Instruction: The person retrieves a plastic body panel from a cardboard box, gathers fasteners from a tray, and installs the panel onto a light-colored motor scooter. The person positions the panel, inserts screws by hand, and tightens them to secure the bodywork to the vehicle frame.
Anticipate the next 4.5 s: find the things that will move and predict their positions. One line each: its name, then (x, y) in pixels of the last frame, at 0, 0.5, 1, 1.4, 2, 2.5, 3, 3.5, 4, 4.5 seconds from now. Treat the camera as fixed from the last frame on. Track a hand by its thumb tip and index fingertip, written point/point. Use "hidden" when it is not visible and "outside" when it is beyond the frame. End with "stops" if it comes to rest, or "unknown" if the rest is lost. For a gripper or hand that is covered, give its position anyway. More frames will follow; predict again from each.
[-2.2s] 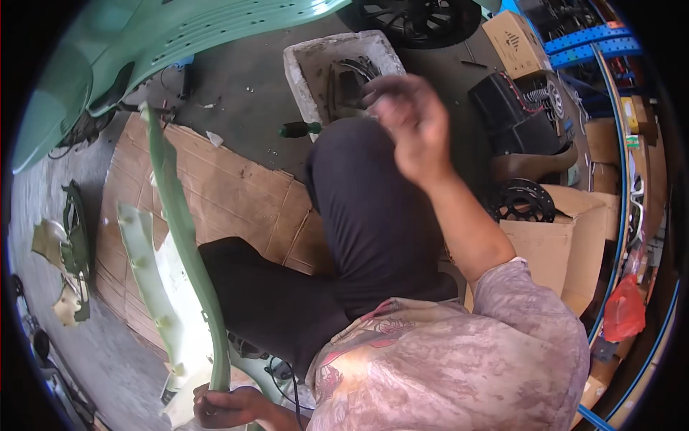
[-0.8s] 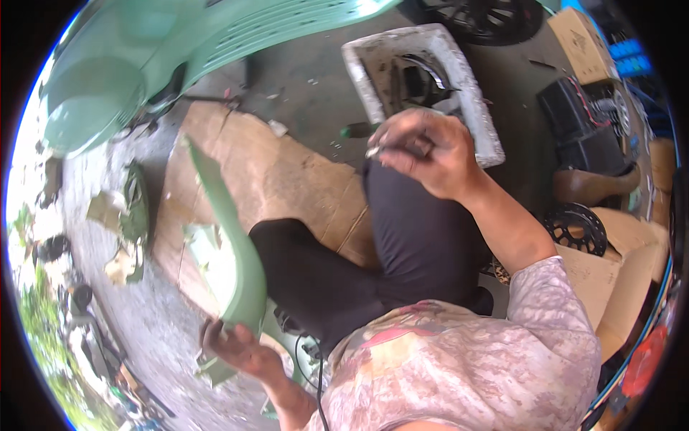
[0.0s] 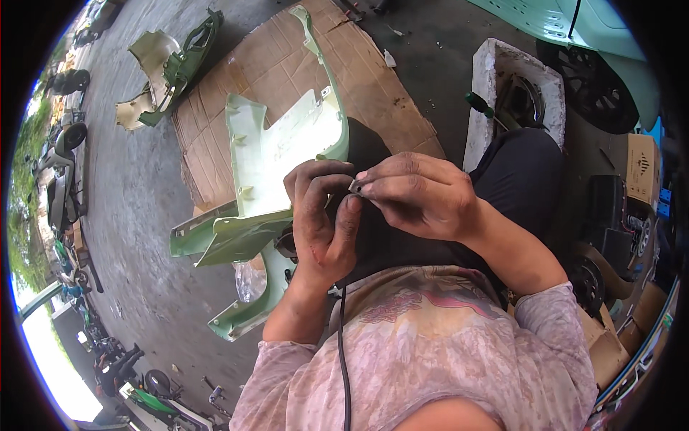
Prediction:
light green plastic body panel: (289, 156) (283, 160) (282, 162) (282, 163) (287, 158) (283, 165) (281, 132) (299, 130) (282, 146) (290, 143)
small metal clip: (355, 186) (359, 192) (360, 197) (364, 197) hidden hidden hidden hidden (373, 187) (363, 190)
left hand: (359, 198)/(353, 183) (366, 201)/(355, 182) (366, 207)/(359, 187) (363, 204)/(360, 191) (365, 200)/(363, 187) (359, 197)/(360, 184) (352, 190)/(345, 181) (357, 194)/(357, 177) (369, 193)/(370, 178) (357, 192)/(358, 185)
right hand: (378, 204)/(371, 187) (375, 200)/(372, 184) (376, 206)/(376, 193) (382, 215)/(377, 195) (375, 213)/(382, 191) (371, 212)/(375, 186) (374, 198)/(361, 176) (365, 192)/(371, 176) (386, 192)/(386, 180) (372, 201)/(373, 186)

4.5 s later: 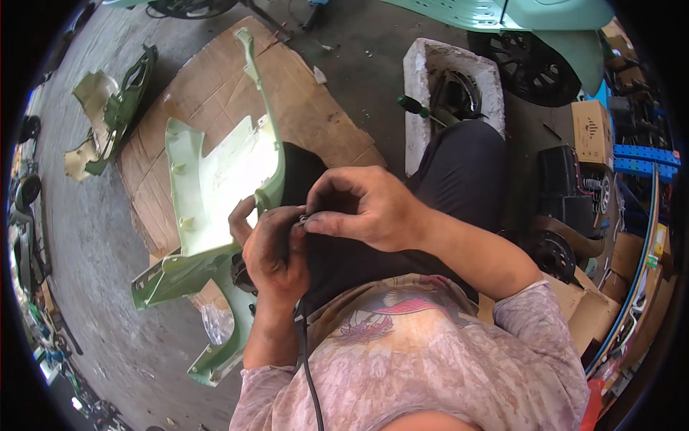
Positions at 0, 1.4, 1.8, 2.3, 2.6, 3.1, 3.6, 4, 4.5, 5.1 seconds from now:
light green plastic body panel: (224, 183) (252, 131) (258, 126) (223, 152) (216, 168) (212, 172) (212, 170) (214, 164) (218, 164) (207, 184)
small metal clip: (304, 219) hidden hidden (251, 124) (253, 132) (251, 132) (254, 131) (255, 125) (296, 133) (298, 142)
yellow-handled screwdriver: hidden hidden (518, 121) (365, 169) (332, 170) (327, 176) (323, 175) (317, 179) (318, 90) (494, 82)
left hand: (298, 221)/(298, 214) (196, 151)/(213, 159) (222, 130)/(238, 134) (238, 129)/(259, 130) (238, 133)/(257, 131) (237, 134)/(252, 133) (238, 135)/(257, 134) (246, 131)/(263, 133) (283, 134)/(295, 145) (284, 140)/(299, 144)
right hand: (314, 229)/(312, 212) (458, 113)/(471, 114) (531, 130)/(517, 126) (388, 187)/(368, 159) (354, 181)/(334, 168) (357, 164)/(326, 175) (358, 160)/(327, 182) (348, 172)/(329, 201) (310, 131)/(295, 115) (479, 91)/(489, 85)

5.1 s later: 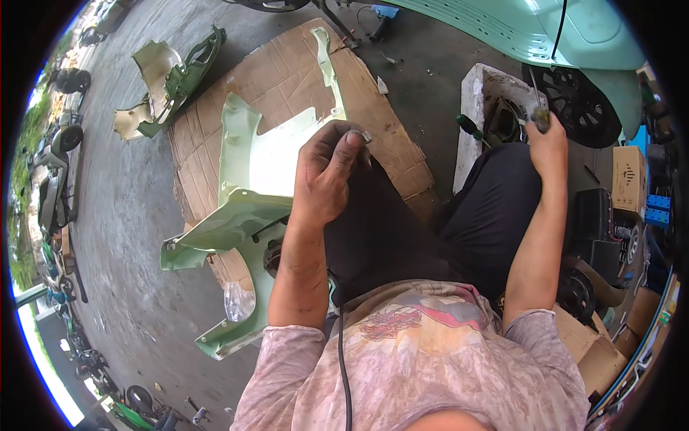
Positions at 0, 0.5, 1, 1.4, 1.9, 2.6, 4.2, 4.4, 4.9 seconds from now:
light green plastic body panel: (274, 156) (264, 163) (257, 165) (271, 170) (268, 165) (273, 158) (282, 164) (283, 164) (288, 161)
small metal clip: (366, 136) (368, 132) (359, 128) (323, 160) (355, 123) (398, 151) (323, 173) stops
left hand: (355, 130)/(365, 138) (367, 129)/(372, 144) (339, 132)/(343, 126) (261, 212)/(235, 206) (259, 207)/(251, 220) (253, 184)/(250, 188) (275, 147)/(267, 153) stops
right hand: (526, 120)/(536, 116) (377, 143)/(368, 122) (368, 112)/(364, 116) (321, 150)/(326, 148) (359, 124)/(356, 123) (399, 150)/(398, 154) (334, 174)/(333, 165) (335, 172)/(332, 164) (329, 178)/(325, 171)

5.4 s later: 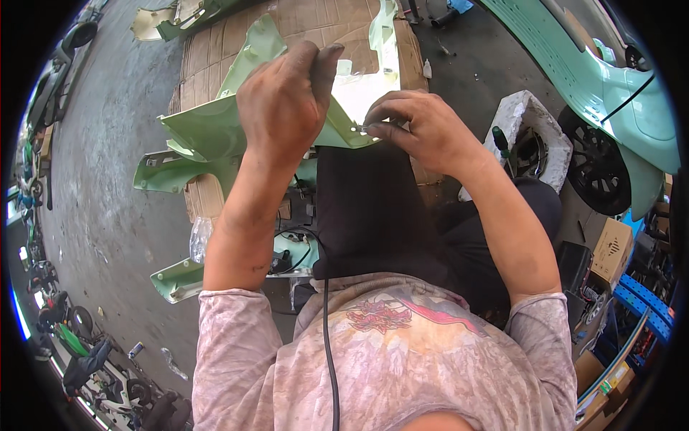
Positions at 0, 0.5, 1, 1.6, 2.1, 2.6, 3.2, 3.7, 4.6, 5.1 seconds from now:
light green plastic body panel: (328, 102) (334, 106) (340, 107) (284, 100) (296, 95) (389, 61) (380, 55) (338, 46) (296, 39) (296, 39)
small metal clip: (363, 129) (360, 131) (359, 130) (381, 117) (395, 100) hidden hidden hidden hidden hidden
left hand: (339, 52)/(312, 72) (337, 45)/(318, 62) (343, 46)/(323, 66) (194, 110)/(179, 103) (203, 129)/(208, 121) (290, 76)/(287, 81) (327, 101)/(323, 98) (322, 134)/(319, 128) outside outside
right hand: (377, 129)/(376, 121) (373, 131)/(374, 123) (370, 135)/(372, 121) (386, 123)/(390, 111) (404, 104)/(406, 92) (467, 116)/(475, 94) (472, 185)/(481, 155) (448, 135)/(445, 110) (455, 207)/(450, 202) (464, 135)/(461, 134)

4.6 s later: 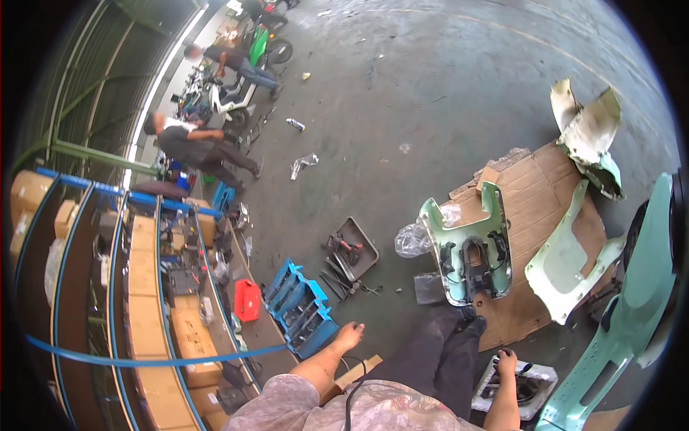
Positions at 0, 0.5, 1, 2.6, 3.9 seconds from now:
left hand: (362, 324)/(360, 329) (350, 363)/(353, 367) (326, 371)/(332, 372) (300, 370)/(303, 369) (307, 309)/(311, 308)
right hand: (499, 350)/(500, 348) (528, 344)/(528, 344) (495, 299)/(496, 298) (280, 252)/(283, 249) (310, 323)/(310, 324)

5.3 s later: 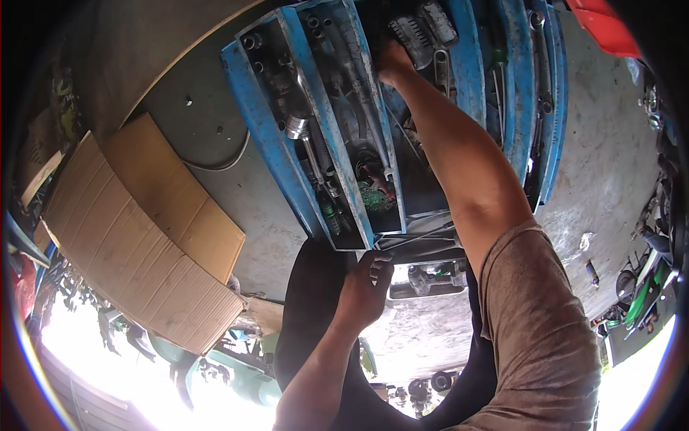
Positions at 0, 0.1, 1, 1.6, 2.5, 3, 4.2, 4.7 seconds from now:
small dark fastener: hidden hidden (416, 337) outside outside outside (260, 423) (279, 368)
left hand: (389, 267)/(386, 260) (395, 265)/(393, 258) (408, 339)/(407, 332) outside outside outside (262, 423)/(259, 421) (281, 368)/(279, 366)
right hand: (372, 56)/(373, 43) (386, 56)/(390, 48) (434, 341)/(417, 325) outside outside outside (255, 423)/(257, 424) (276, 369)/(279, 369)

